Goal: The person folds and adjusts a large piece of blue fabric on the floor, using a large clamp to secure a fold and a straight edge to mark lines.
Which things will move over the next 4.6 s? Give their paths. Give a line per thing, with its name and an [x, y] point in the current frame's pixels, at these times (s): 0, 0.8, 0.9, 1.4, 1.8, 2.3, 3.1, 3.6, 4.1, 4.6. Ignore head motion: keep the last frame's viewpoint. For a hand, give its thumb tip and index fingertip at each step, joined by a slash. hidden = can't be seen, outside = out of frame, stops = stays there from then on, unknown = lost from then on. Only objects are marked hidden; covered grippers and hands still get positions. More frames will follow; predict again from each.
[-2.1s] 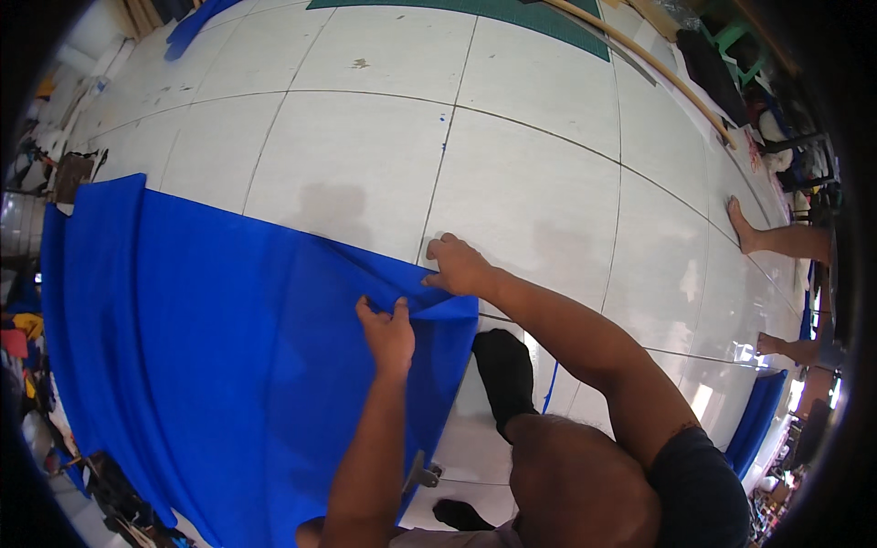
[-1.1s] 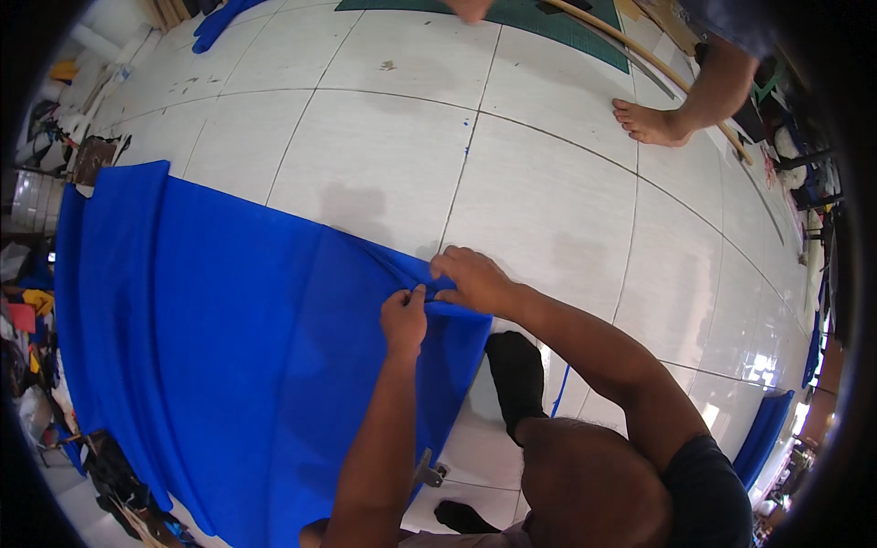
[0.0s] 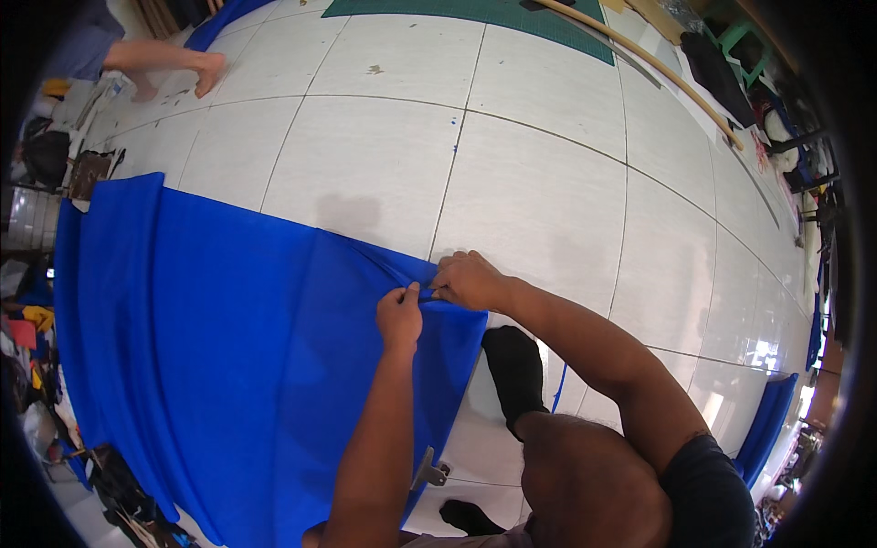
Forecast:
left hand: [414, 284]/[415, 304] [415, 283]/[417, 301] [415, 284]/[417, 301] [415, 284]/[416, 302] [416, 285]/[417, 302] [416, 285]/[416, 304] [416, 286]/[416, 303] [417, 285]/[417, 302] [407, 290]/[396, 282] [402, 294]/[386, 287]

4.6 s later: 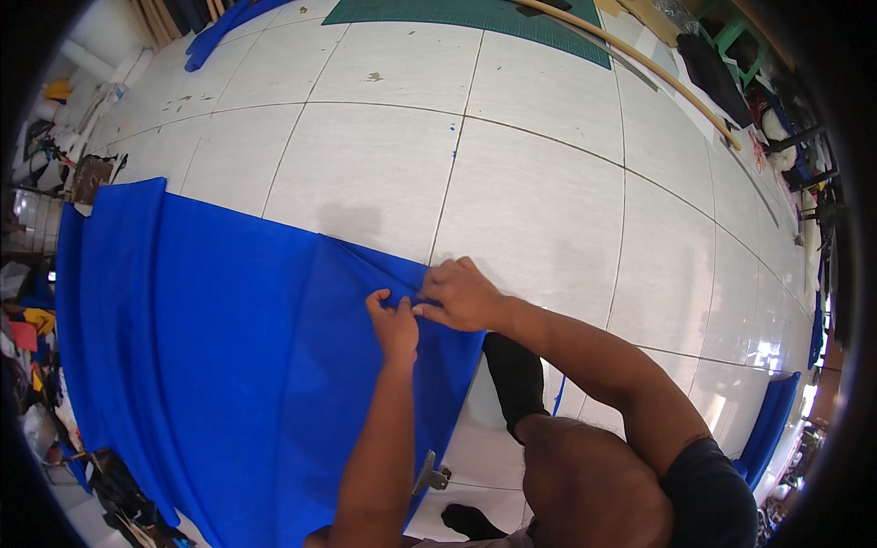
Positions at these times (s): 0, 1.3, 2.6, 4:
right hand: [429, 307]/[436, 296] [429, 305]/[432, 299] [435, 302]/[446, 299] [437, 287]/[436, 279]

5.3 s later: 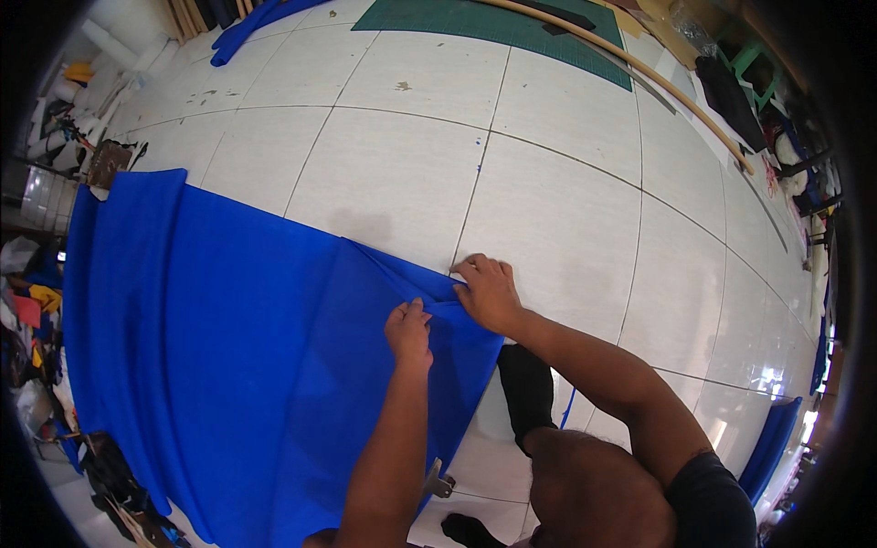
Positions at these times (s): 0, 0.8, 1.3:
large blue fabric: [274, 358] [274, 359] [251, 348]
left hand: [418, 300]/[416, 303] [420, 298]/[418, 304] [411, 323]/[409, 319]
right hand: [448, 297]/[452, 294] [447, 309]/[453, 298] [476, 314]/[482, 281]

